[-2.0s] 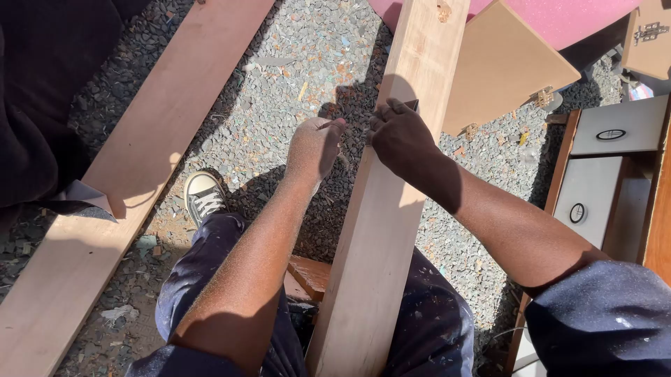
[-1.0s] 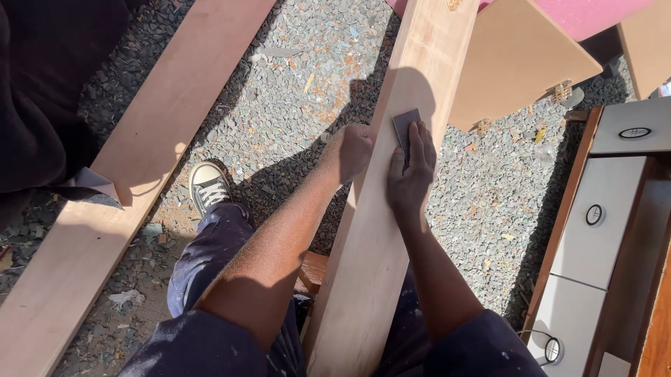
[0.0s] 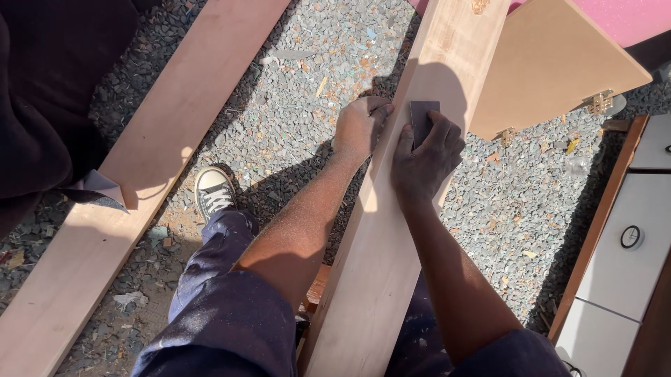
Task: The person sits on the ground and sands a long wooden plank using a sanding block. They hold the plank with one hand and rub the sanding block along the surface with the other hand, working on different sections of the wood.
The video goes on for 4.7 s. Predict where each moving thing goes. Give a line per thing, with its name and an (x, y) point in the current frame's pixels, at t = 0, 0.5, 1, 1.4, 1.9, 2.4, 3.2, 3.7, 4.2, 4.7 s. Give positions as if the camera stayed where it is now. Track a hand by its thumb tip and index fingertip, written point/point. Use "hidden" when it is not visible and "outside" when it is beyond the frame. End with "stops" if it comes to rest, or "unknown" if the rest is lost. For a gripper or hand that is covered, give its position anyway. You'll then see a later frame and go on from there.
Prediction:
long pale wooden plank: (396, 188) (397, 182) (398, 182) (397, 179) (397, 177) (398, 172) stops
left hand: (386, 108)/(389, 107) (389, 99)/(386, 111) (365, 86)/(373, 94) (387, 104)/(389, 107) (393, 101)/(394, 98) (392, 83)/(393, 95) (395, 102)/(392, 101) (369, 73)/(372, 80) (388, 81)/(392, 88) (394, 83)/(396, 82)

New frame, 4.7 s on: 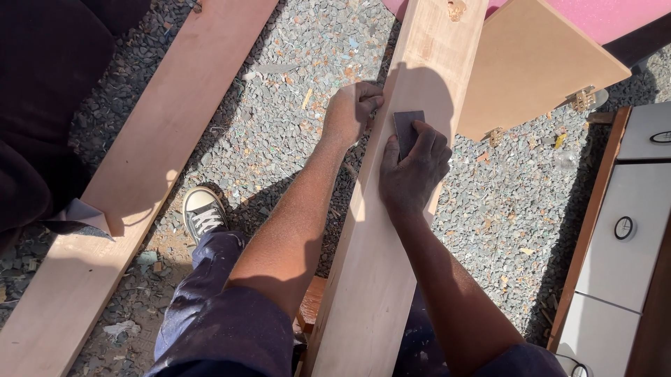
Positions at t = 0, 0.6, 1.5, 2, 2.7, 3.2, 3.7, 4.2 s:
long pale wooden plank: (389, 188) (389, 186) (388, 186) (388, 187) (390, 216) (396, 206) stops
dark gray sandpaper piece: (407, 130) (407, 129) (407, 129) (408, 129) (334, 124) (379, 124) (379, 118) (394, 83)
left hand: (379, 99)/(381, 97) (364, 90)/(373, 98) (373, 97)/(379, 102) (360, 79)/(368, 92) (325, 128)/(319, 114) (383, 124)/(383, 124) (376, 118)/(383, 121) (396, 82)/(403, 87)
right hand: (393, 141)/(413, 126) (391, 142)/(412, 126) (392, 141)/(412, 125) (392, 142)/(413, 125) (406, 162)/(413, 142) (407, 153)/(423, 146) (402, 143)/(424, 136) (401, 145)/(425, 138)

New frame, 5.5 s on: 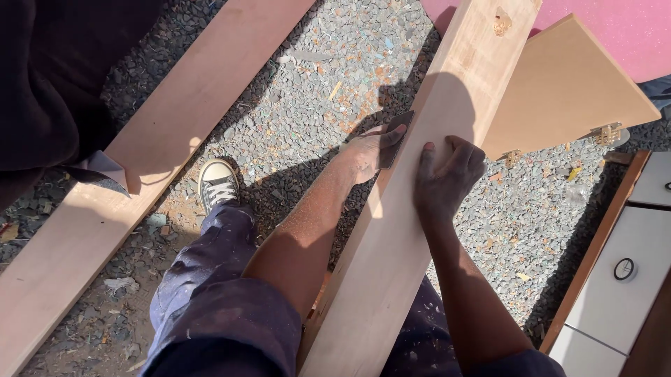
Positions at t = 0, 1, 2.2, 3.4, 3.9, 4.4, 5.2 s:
long pale wooden plank: (407, 194) (416, 190) (416, 190) (413, 215) (418, 204) stops
dark gray sandpaper piece: (395, 137) (407, 103) (406, 103) (382, 197) (376, 219) (374, 213) (356, 208)
left hand: (409, 129)/(405, 126) (417, 94)/(405, 92) (420, 92)/(397, 83) (391, 200)/(357, 182) (397, 239)/(364, 211) (385, 214)/(365, 207) (354, 195)/(358, 215)
right hand: (430, 145)/(448, 140) (429, 145)/(451, 139) (430, 143)/(450, 138) (451, 148)/(452, 142) (391, 253)/(419, 229) stops

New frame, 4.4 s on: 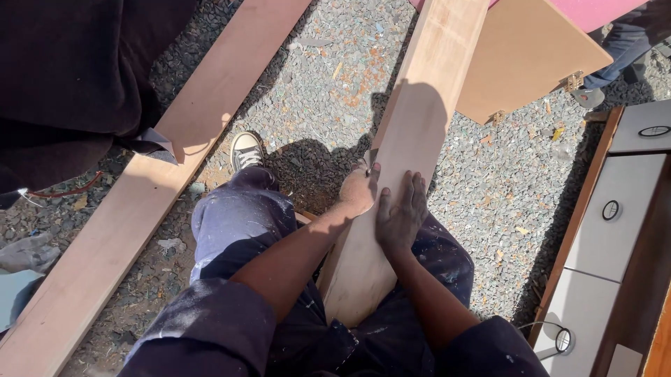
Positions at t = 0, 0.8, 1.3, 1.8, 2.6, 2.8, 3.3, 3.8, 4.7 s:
long pale wooden plank: (404, 152) (406, 151) (406, 150) (412, 156) (406, 152) (408, 151) (411, 148) (408, 147) (399, 174)
dark gray sandpaper piece: (370, 168) (357, 173) (358, 186) (382, 143) (361, 179) (369, 161) (377, 171) (374, 156) (396, 147)
left hand: (378, 165)/(363, 166) (354, 160)/(359, 180) (350, 185)/(356, 204) (393, 138)/(373, 135) (364, 192)/(359, 196) (381, 163)/(367, 164) (378, 186)/(373, 170) (379, 159)/(378, 157) (379, 135)/(378, 131)
right hand: (384, 191)/(409, 172) (386, 191)/(409, 172) (387, 191)/(410, 172) (383, 196)/(408, 176) (381, 194)/(406, 173) (381, 195)/(408, 174) (385, 194)/(410, 173) (387, 194)/(411, 174) (435, 164)/(419, 160)

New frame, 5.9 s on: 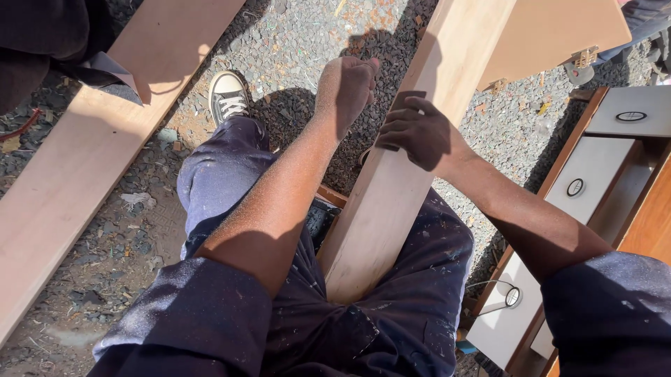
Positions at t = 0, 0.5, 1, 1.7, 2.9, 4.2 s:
dark gray sandpaper piece: (401, 117) (412, 105) (414, 139) (413, 139) (416, 138) (382, 110)
left hand: (372, 60)/(372, 84) (380, 105)/(375, 110) (374, 148)/(367, 144) (365, 144)/(359, 146) (375, 144)/(366, 145) (354, 75)/(350, 83)
right hand: (399, 142)/(379, 144) (432, 102)/(414, 78) (423, 132)/(431, 118) (423, 132)/(432, 119) (426, 131)/(435, 118) (383, 122)/(384, 86)

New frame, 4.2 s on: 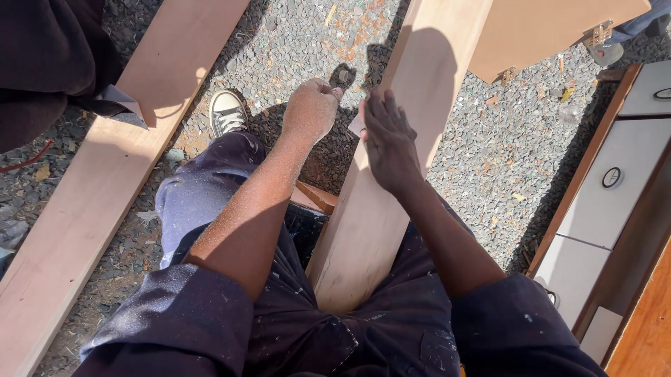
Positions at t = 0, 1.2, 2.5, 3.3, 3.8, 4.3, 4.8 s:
long pale wooden plank: (407, 126) (389, 129) (388, 138) stops
dark gray sandpaper piece: (363, 121) (340, 199) (380, 90) (381, 77) (350, 158) (392, 99) (399, 130)
left hand: (334, 92)/(332, 99) (337, 85)/(341, 109) (342, 86)/(341, 101) (339, 91)/(339, 104) (339, 91)/(337, 110) (346, 160)/(340, 155) (351, 157)/(344, 151)
right hand: (365, 134)/(362, 99) (344, 209)/(334, 217) (366, 139)/(366, 141) (352, 113)/(369, 127) (342, 172)/(353, 183) (387, 106)/(399, 82) (384, 137)/(400, 114)

